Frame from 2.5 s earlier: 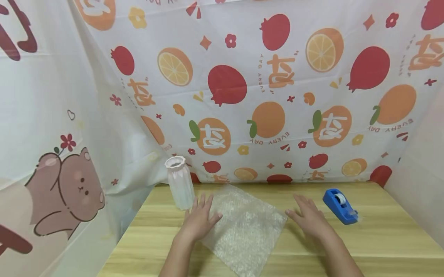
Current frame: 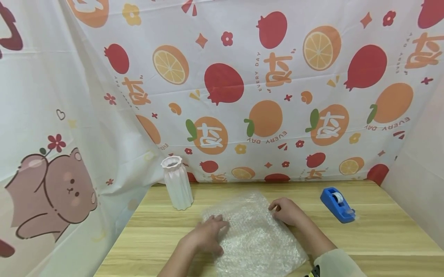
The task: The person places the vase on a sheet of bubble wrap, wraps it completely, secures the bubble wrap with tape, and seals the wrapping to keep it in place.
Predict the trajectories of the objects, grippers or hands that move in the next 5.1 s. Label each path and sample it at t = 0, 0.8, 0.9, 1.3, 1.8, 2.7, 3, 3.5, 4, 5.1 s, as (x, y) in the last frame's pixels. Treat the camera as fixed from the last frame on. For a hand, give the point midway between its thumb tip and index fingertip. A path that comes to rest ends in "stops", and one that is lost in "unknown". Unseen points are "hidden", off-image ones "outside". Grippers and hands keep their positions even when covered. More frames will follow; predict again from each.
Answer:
clear bubble wrap sheet: (251, 235) (250, 229) (250, 229) (255, 228) (255, 226) (256, 219) stops
left hand: (213, 240) (204, 221) (205, 220) (210, 216) (213, 211) (228, 218) (233, 232) (230, 234) (227, 234) (170, 174)
right hand: (261, 214) (266, 216) (268, 216) (272, 217) (273, 216) (266, 209) (256, 221) (261, 225) (262, 225) (275, 218)

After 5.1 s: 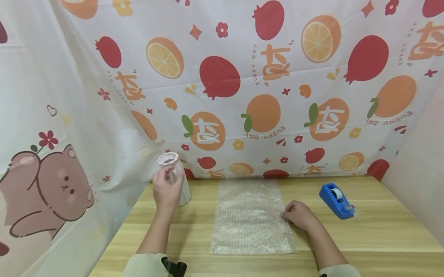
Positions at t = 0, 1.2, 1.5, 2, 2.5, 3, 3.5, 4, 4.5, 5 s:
white ribbed vase: (176, 180) (175, 181) (176, 181) (176, 180) (193, 184) (204, 188) (222, 194) (230, 197) (237, 196) (242, 198)
left hand: (166, 171) (160, 159) (162, 163) (159, 164) (159, 171) (168, 177) (187, 178) (195, 180) (192, 178) (191, 180)
right hand: (273, 215) (274, 217) (274, 217) (274, 217) (274, 216) (274, 215) (256, 195) (247, 194) (251, 193) (258, 190)

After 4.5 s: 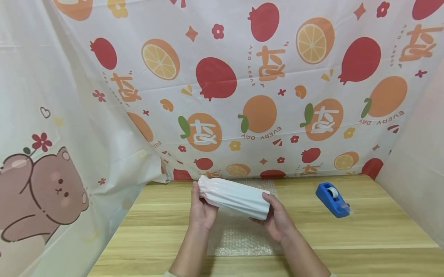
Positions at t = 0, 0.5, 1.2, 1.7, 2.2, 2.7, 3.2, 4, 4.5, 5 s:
white ribbed vase: (234, 197) (239, 198) (249, 201) (249, 203) (249, 210) (248, 218) (249, 220) stops
left hand: (189, 179) (188, 181) (217, 191) (213, 191) (218, 203) (219, 213) (220, 217) (219, 223) stops
right hand: (249, 194) (255, 190) (262, 190) (261, 191) (259, 198) (257, 207) (258, 210) (258, 216) stops

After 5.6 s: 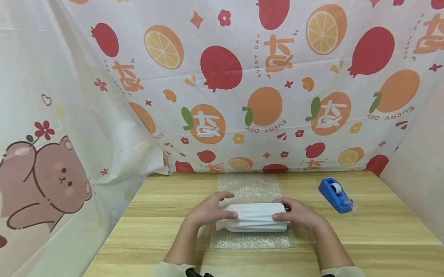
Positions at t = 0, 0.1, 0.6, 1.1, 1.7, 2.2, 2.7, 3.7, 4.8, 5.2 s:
clear bubble wrap sheet: (251, 210) (251, 210) (251, 210) (251, 210) (250, 211) (250, 209) (250, 206) (249, 202) stops
left hand: (225, 208) (233, 206) (248, 212) (247, 212) (246, 219) (242, 232) (244, 236) (245, 221) (246, 208) (246, 206)
right hand: (261, 211) (261, 210) (262, 204) (257, 218) (257, 250) (256, 250) (257, 236) (256, 226) (254, 212) (253, 211)

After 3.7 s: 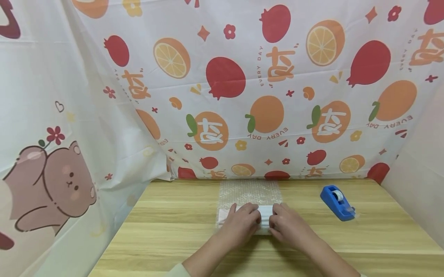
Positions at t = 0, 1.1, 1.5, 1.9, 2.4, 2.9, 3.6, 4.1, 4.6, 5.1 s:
left hand: (248, 226) (249, 214) (249, 211) (251, 208) (247, 202) (242, 201) stops
right hand: (259, 231) (256, 217) (256, 216) (254, 212) (249, 208) (249, 201) stops

